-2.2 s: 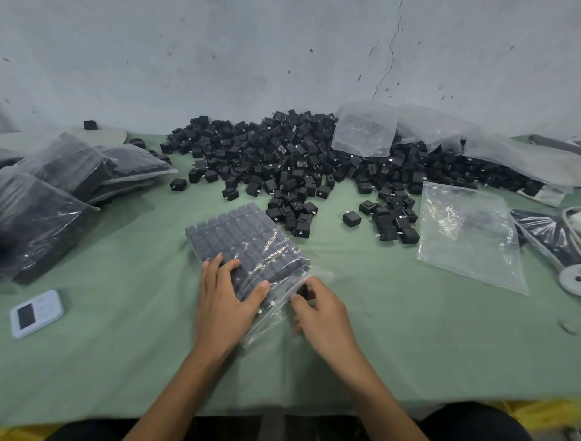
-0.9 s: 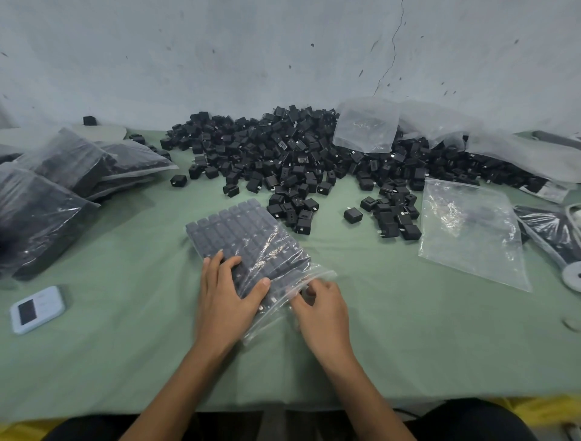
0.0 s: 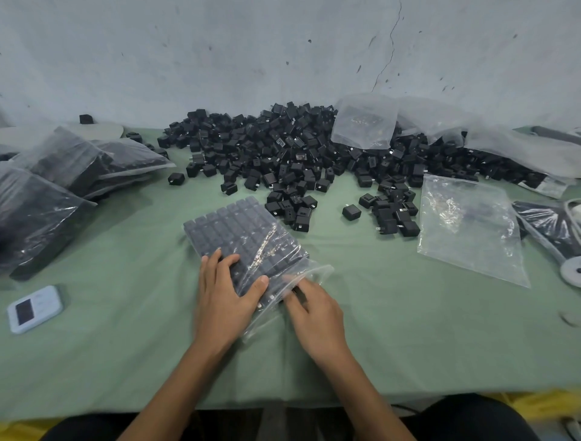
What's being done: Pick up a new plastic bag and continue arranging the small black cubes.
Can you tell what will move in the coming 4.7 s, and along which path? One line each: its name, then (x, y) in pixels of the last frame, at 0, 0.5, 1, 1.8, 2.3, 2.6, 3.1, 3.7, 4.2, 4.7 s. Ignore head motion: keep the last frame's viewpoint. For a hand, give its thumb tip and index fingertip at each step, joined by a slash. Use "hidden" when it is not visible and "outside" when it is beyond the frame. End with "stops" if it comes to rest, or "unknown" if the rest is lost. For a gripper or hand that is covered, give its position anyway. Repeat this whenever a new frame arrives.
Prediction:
small black cube adapter: (300, 227) (300, 227) (300, 227) (300, 227) (303, 226) (323, 229) (344, 288) (305, 290) stops
left hand: (262, 277)/(237, 255) (262, 277)/(237, 256) (264, 277)/(237, 255) (273, 273)/(238, 255) stops
right hand: (285, 290)/(282, 277) (279, 290)/(287, 278) (285, 288)/(282, 276) (326, 254)/(319, 247) (303, 232)/(301, 213) (323, 227)/(317, 219) (353, 282)/(333, 280) (306, 288)/(294, 277) (306, 287)/(291, 279) (296, 282)/(293, 277)

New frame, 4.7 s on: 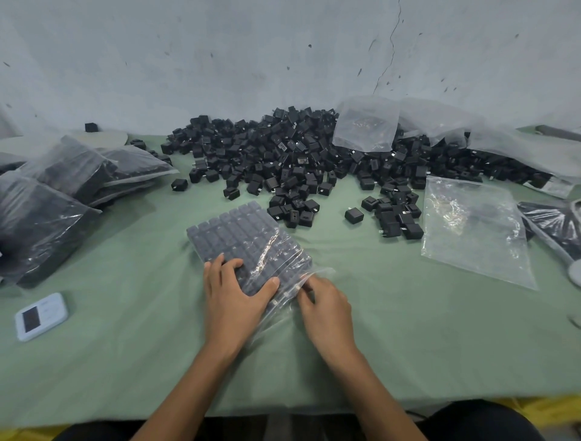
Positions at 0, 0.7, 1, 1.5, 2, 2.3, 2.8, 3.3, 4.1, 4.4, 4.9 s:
small black cube adapter: (391, 231) (391, 231) (391, 231) (391, 231) (386, 230) (392, 234) (365, 264) (367, 270) (309, 299) (315, 291) (322, 289)
left hand: (274, 279)/(241, 261) (276, 276)/(245, 250) (291, 263)/(264, 236) (293, 265)/(262, 241) stops
right hand: (299, 286)/(295, 282) (302, 292)/(295, 283) (302, 291)/(295, 284) (324, 292)/(312, 290) (379, 236)/(384, 221) (388, 238)/(386, 231) (367, 262)/(360, 252) (374, 257)/(350, 267) (309, 298)/(297, 291) (315, 290)/(305, 284) (314, 287)/(330, 277)

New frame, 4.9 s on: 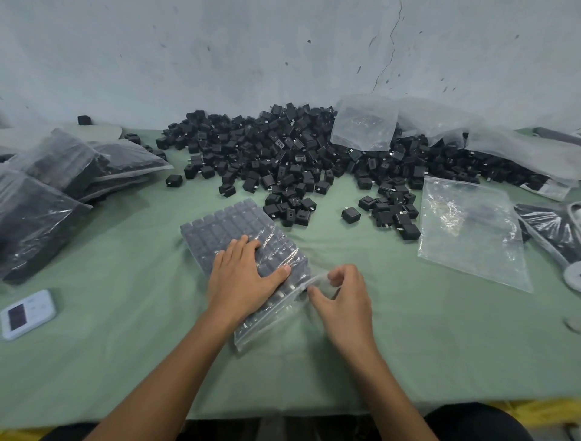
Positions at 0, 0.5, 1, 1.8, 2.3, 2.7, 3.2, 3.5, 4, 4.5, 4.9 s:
small black cube adapter: (350, 215) (350, 215) (350, 215) (350, 215) (350, 215) (352, 213) (354, 218) (353, 226) (361, 272) (322, 302) (310, 296)
right hand: (309, 288)/(326, 278) (304, 301)/(310, 289) (306, 280)/(302, 268) (311, 280)/(305, 272) (329, 271)/(320, 272) (340, 229)/(343, 209) (345, 223)/(356, 214) (348, 229)/(350, 215) (356, 265)/(355, 249) (320, 307)/(322, 287) (307, 303)/(306, 284)

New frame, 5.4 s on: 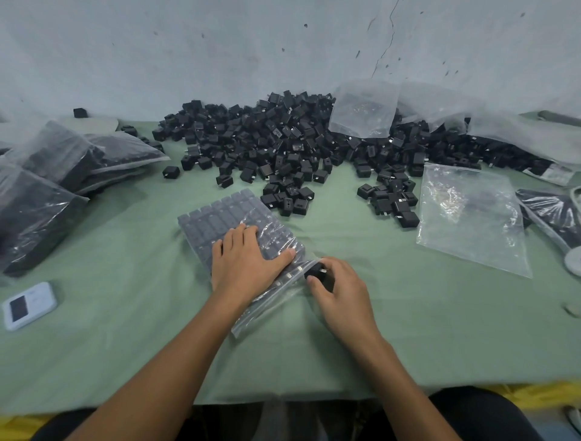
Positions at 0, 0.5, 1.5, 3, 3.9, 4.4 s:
right hand: (310, 278)/(310, 266) (309, 275)/(318, 270) (309, 277)/(311, 263) (319, 269)/(317, 265) stops

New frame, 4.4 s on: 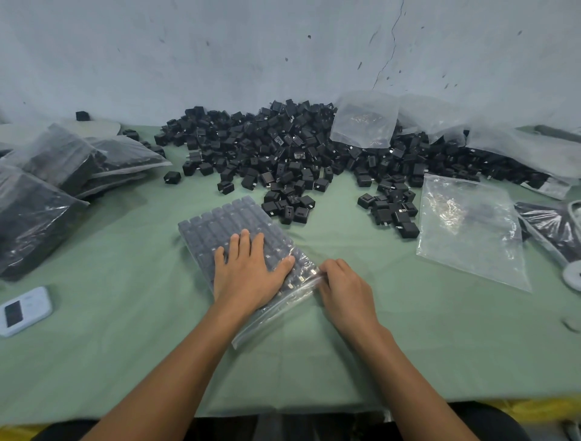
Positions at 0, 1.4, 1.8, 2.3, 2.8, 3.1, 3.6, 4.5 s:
small black cube adapter: (287, 215) (287, 215) (293, 217) (351, 317) (287, 312) (284, 303) (283, 301) hidden
left hand: (290, 255)/(258, 229) (285, 251)/(258, 229) (281, 250)/(260, 232) (305, 319)/(292, 288) (273, 296)/(271, 293) (272, 294)/(271, 293) (272, 292)/(275, 292) (280, 293)/(279, 296)
right hand: (323, 279)/(322, 276) (294, 217)/(293, 205) (291, 221)/(293, 210) (354, 323)/(346, 306) (288, 325)/(285, 299) (282, 313)/(284, 293) (274, 312)/(280, 293) (255, 319)/(248, 287)

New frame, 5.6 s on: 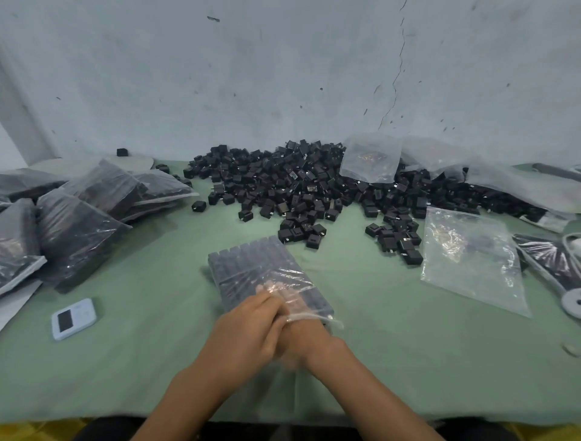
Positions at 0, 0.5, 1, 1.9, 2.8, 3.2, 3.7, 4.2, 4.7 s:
clear zip bag filled with rows of black cubes: (268, 286) (270, 299) (271, 300) (264, 354) (261, 358) stops
left hand: (287, 312)/(288, 314) (285, 393)/(277, 327) (279, 361)/(269, 349) outside outside outside outside outside outside
right hand: (263, 336)/(259, 304) (273, 349)/(277, 314) (304, 369)/(296, 353) outside outside outside outside outside outside

